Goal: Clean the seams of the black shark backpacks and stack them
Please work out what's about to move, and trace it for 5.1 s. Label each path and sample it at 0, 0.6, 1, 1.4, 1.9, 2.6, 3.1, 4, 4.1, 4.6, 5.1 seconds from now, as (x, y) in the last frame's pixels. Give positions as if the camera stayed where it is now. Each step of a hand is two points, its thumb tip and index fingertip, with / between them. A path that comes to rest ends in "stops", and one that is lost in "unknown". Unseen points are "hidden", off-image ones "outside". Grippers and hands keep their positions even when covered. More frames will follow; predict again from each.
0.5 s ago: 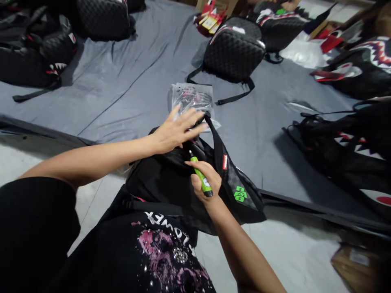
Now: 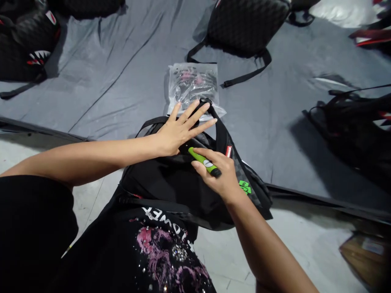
black shark backpack: (189, 177) (184, 171) (183, 169) (183, 170) (179, 166) (178, 163) (189, 167) (189, 173) (190, 174) (197, 175) (198, 170)
green pen-shaped tool: (203, 161) (196, 158) (194, 159) (191, 160) (185, 158) (184, 157) (191, 160) (187, 160) (183, 158) (185, 160) (174, 155)
left hand: (179, 144)/(214, 121) (180, 139)/(208, 118) (181, 142)/(209, 119) (182, 144)/(210, 120) (177, 135)/(208, 119) (176, 133)/(208, 118) (170, 140)/(201, 114) (170, 147)/(192, 114) (169, 149)/(192, 114) (161, 142)/(193, 114) (158, 135)/(192, 115)
right hand: (194, 162)/(191, 153) (187, 162)/(182, 154) (188, 161)/(186, 156) (183, 157)/(182, 154) (181, 155)/(179, 153) (182, 154)/(180, 152) (187, 155)/(185, 154) (182, 155)/(180, 155) (178, 155)/(176, 153) (179, 156)/(178, 155) (169, 153)/(168, 151)

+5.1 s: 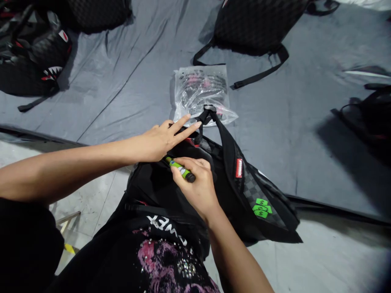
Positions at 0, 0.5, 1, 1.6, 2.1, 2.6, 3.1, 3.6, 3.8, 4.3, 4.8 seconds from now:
black shark backpack: (208, 186) (208, 182) (204, 183) (203, 181) (201, 179) (203, 177) (200, 188) (199, 182) (195, 188) (192, 198) (187, 194)
green pen-shaped tool: (180, 169) (178, 166) (177, 167) (180, 168) (177, 166) (179, 163) (214, 135) (237, 117) (258, 120) (198, 164) (217, 168)
left hand: (162, 146)/(198, 125) (164, 146)/(194, 120) (163, 145)/(194, 121) (163, 145)/(195, 121) (164, 145)/(194, 121) (161, 145)/(193, 120) (159, 145)/(194, 119) (160, 144)/(194, 119) (160, 145)/(192, 120) (159, 148)/(192, 121) (155, 171)/(143, 138)
right hand: (175, 167)/(173, 164) (172, 165)/(171, 161) (173, 168)/(169, 160) (173, 167)/(169, 159) (174, 167)/(169, 159) (174, 167)/(170, 160) (220, 121)/(218, 118) (212, 117)/(209, 118) (232, 109)/(226, 110) (192, 161)/(183, 159) (181, 166)/(175, 168)

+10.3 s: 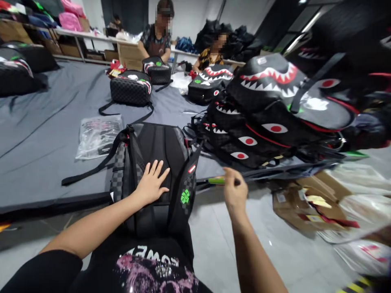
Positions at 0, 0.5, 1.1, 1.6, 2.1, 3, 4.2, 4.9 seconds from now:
black shark backpack: (156, 179) (157, 171) (157, 164) (155, 162) (153, 161) (153, 162) (184, 155) (177, 191)
green pen-shaped tool: (220, 181) (193, 179) (200, 170) (202, 171) (198, 166) (197, 166) (264, 195) (192, 185)
left hand: (168, 191)/(169, 171) (163, 178)/(164, 168) (186, 164)/(183, 160) (184, 158)/(177, 154) (180, 160)/(175, 162) (179, 160)/(174, 161) (214, 168)/(202, 170) (167, 158)/(170, 140)
right hand: (225, 169)/(217, 171) (211, 170)/(192, 169) (196, 164)/(199, 164) (197, 164)/(195, 166) (190, 161)/(187, 163) (188, 161)/(186, 164) (214, 176)/(207, 161) (182, 180)/(178, 172)

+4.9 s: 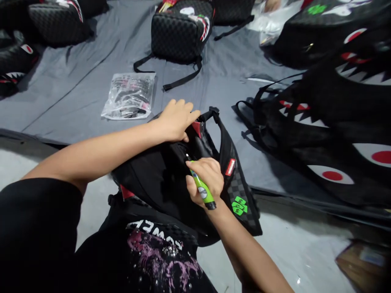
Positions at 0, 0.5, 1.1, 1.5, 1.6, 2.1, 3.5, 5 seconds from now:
black shark backpack: (180, 183) (185, 180) (182, 173) (180, 171) (179, 170) (177, 170) (178, 171) (166, 186)
green pen-shaped tool: (201, 186) (209, 168) (205, 160) (207, 159) (204, 159) (198, 157) (199, 158) (145, 171)
left hand: (186, 139)/(198, 116) (183, 149)/(215, 121) (191, 146)/(213, 116) (189, 143)/(215, 119) (189, 141)/(214, 118) (196, 142)/(212, 117) (190, 140)/(209, 117) (125, 159)/(138, 128)
right hand: (191, 174)/(188, 163) (200, 164)/(199, 158) (199, 161)/(193, 154) (198, 161)/(193, 154) (197, 160)/(192, 154) (192, 157)/(189, 153) (191, 155)/(189, 151) (138, 170)/(137, 166)

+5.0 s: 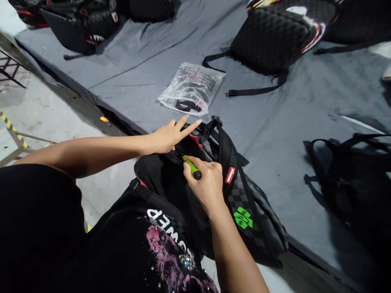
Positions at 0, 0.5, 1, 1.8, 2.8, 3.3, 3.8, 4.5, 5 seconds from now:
black shark backpack: (205, 191) (197, 186) (190, 181) (189, 176) (189, 172) (187, 173) (185, 169) (184, 152) (194, 168)
green pen-shaped tool: (191, 167) (180, 158) (181, 157) (181, 157) (180, 156) (183, 156) (249, 93) hidden hidden
clear plastic bag of small parts: (191, 89) (191, 89) (191, 89) (191, 89) (191, 89) (191, 89) (191, 89) (213, 102) (257, 126)
left hand: (170, 146)/(200, 121) (170, 139)/(201, 122) (169, 135)/(201, 122) (171, 137)/(200, 121) (172, 141)/(200, 121) (169, 135)/(200, 121) (169, 133)/(199, 120) (157, 132)/(190, 115) (167, 134)/(191, 115)
right hand: (185, 163)/(184, 158) (175, 156)/(174, 150) (174, 156)/(178, 151) (180, 158)/(175, 151) (179, 158)/(176, 152) (180, 158)/(177, 152) (238, 80)/(238, 72) (235, 131)/(233, 128) (262, 163)/(265, 165)

